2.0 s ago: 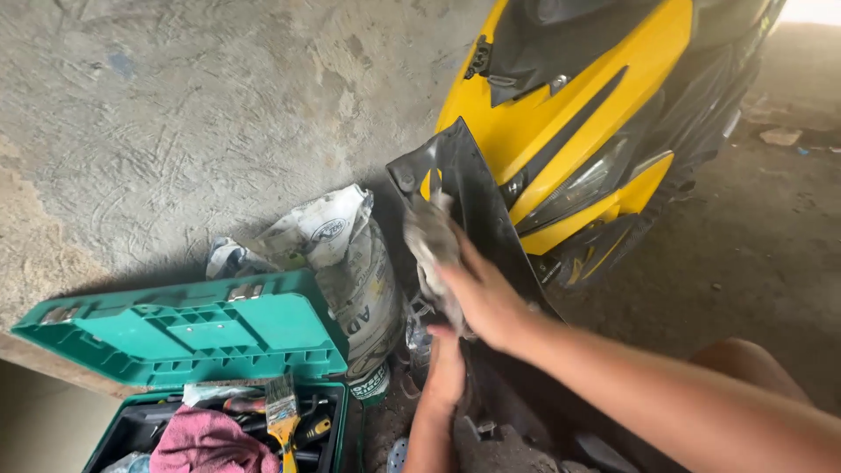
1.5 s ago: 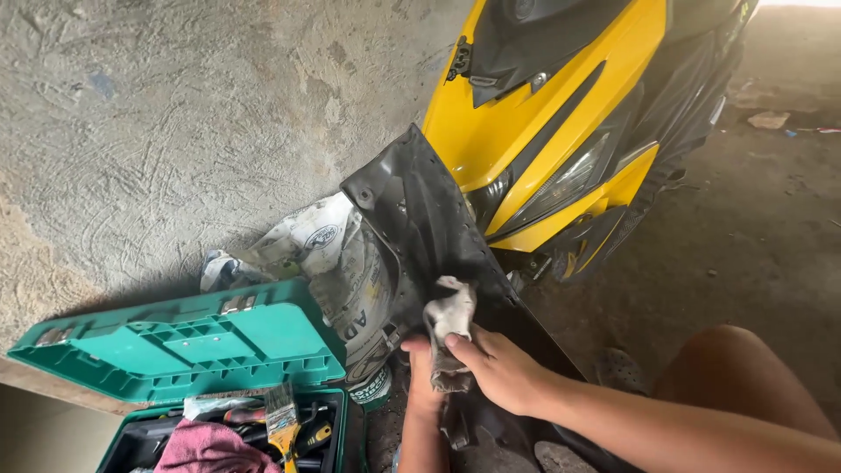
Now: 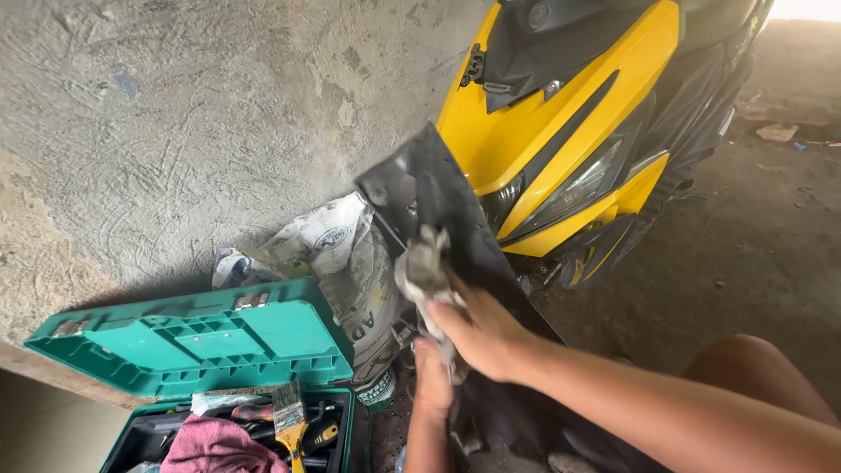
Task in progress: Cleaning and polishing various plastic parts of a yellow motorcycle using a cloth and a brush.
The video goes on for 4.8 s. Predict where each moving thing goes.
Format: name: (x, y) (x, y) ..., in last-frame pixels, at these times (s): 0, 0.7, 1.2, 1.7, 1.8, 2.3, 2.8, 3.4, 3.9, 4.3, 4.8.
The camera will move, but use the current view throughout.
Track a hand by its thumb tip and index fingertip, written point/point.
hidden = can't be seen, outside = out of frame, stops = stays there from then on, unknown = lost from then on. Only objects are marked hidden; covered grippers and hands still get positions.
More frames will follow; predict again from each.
black plastic fairing panel: (484, 282) (468, 307) (465, 300) (472, 310) (476, 310) (473, 315) (438, 304) (469, 298) (484, 312) (469, 309) (481, 309)
dirty grey cloth: (426, 282) (432, 340) (434, 336) (439, 364) (447, 369) (451, 372) (481, 309) (439, 347) (486, 382) (502, 390) (511, 385)
left hand: (415, 332)/(442, 307) (408, 322)/(432, 304) (436, 322)/(441, 310) (430, 328)/(428, 306) (438, 314)/(422, 282) (407, 337)/(411, 281) (396, 320)/(431, 305) (426, 321)/(447, 326) (426, 317)/(429, 303) (411, 315)/(424, 291) (427, 313)/(431, 301)
right hand: (433, 304)/(425, 270) (436, 334)/(417, 342) (436, 323)/(424, 344) (437, 343)/(426, 347) (442, 358)/(436, 356) (440, 348)/(426, 354) (494, 313)/(482, 300) (445, 354)/(452, 324) (497, 388)/(475, 366) (520, 381)/(500, 391) (520, 369)/(501, 393)

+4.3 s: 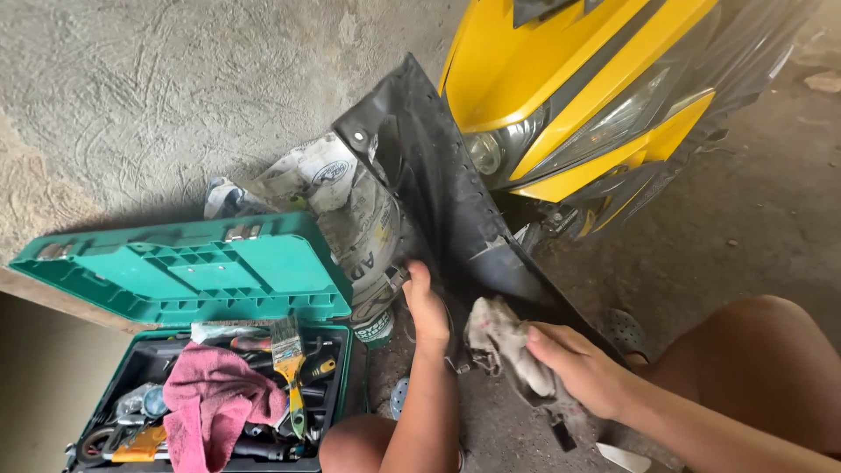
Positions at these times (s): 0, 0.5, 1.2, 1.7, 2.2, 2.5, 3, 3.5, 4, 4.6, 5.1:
black plastic fairing panel: (476, 263) (487, 263) (498, 256) (464, 258) (467, 274) (475, 271) (498, 276) (509, 278) (543, 289) (546, 280) (547, 280)
dirty grey cloth: (505, 344) (515, 340) (473, 307) (482, 327) (527, 376) (661, 275) (580, 280) (556, 291) (646, 247) (676, 226) (629, 238)
left hand: (414, 267)/(429, 243) (431, 265)/(435, 253) (430, 277)/(450, 263) (406, 272)/(421, 245) (404, 274)/(408, 249) (408, 268)/(425, 246) (463, 262)/(456, 237) (476, 265)/(472, 236) (469, 254)/(514, 242) (460, 248)/(501, 244) (498, 246)/(492, 246)
right hand: (525, 337)/(502, 346) (527, 326)/(504, 348) (494, 305)/(481, 287) (478, 340)/(466, 320) (541, 378)/(539, 387) (679, 292)/(644, 278) (551, 344)/(522, 296) (566, 341)/(544, 304) (678, 264)/(664, 255) (717, 226)/(692, 214) (668, 245)/(645, 225)

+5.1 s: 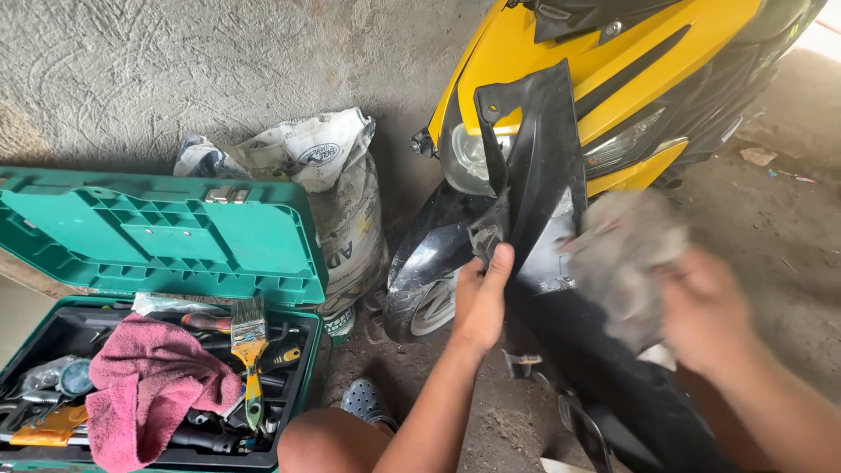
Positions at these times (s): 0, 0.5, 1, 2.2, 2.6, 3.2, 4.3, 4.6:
black plastic fairing panel: (545, 292) (552, 314) (568, 370) (564, 302) (565, 307) (568, 298) (552, 324) (572, 307)
dirty grey cloth: (626, 263) (750, 175) (589, 281) (595, 210) (584, 228) (607, 208) (626, 239) (600, 227)
left hand: (508, 249)/(491, 253) (538, 273)/(507, 247) (532, 278)/(529, 262) (536, 278)/(519, 241) (539, 283)/(525, 252) (546, 284)/(524, 254) (534, 283)/(529, 262) (549, 287)/(529, 257)
right hand: (661, 274)/(642, 253) (702, 200)/(687, 180) (573, 335)/(555, 311) (638, 231)/(632, 188) (586, 250)/(594, 226) (619, 228)/(621, 190) (559, 263)/(570, 238) (603, 227)/(620, 202)

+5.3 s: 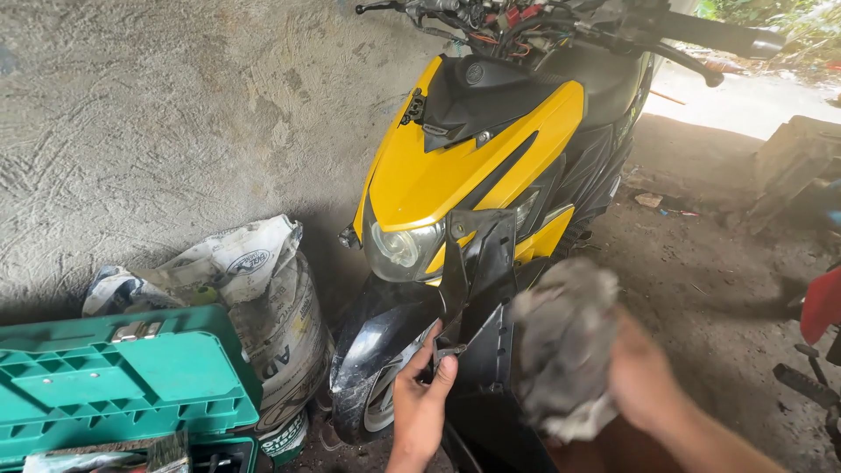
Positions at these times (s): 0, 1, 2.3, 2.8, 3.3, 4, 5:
black plastic fairing panel: (486, 368) (504, 372) (514, 376) (507, 366) (519, 371) (494, 372) (509, 371)
dirty grey cloth: (568, 344) (524, 257) (501, 256) (476, 257) (503, 228) (535, 237) (491, 230)
left hand: (455, 356)/(438, 326) (469, 362)/(471, 349) (485, 377)/(481, 353) (487, 373)/(461, 327) (504, 384)/(476, 334) (469, 366)/(465, 344) (480, 376)/(482, 362)
right hand: (594, 330)/(574, 309) (559, 277)/(524, 243) (506, 265)/(510, 234) (502, 265)/(482, 233) (499, 242)/(501, 218) (537, 222)/(537, 200) (508, 233)/(497, 212)

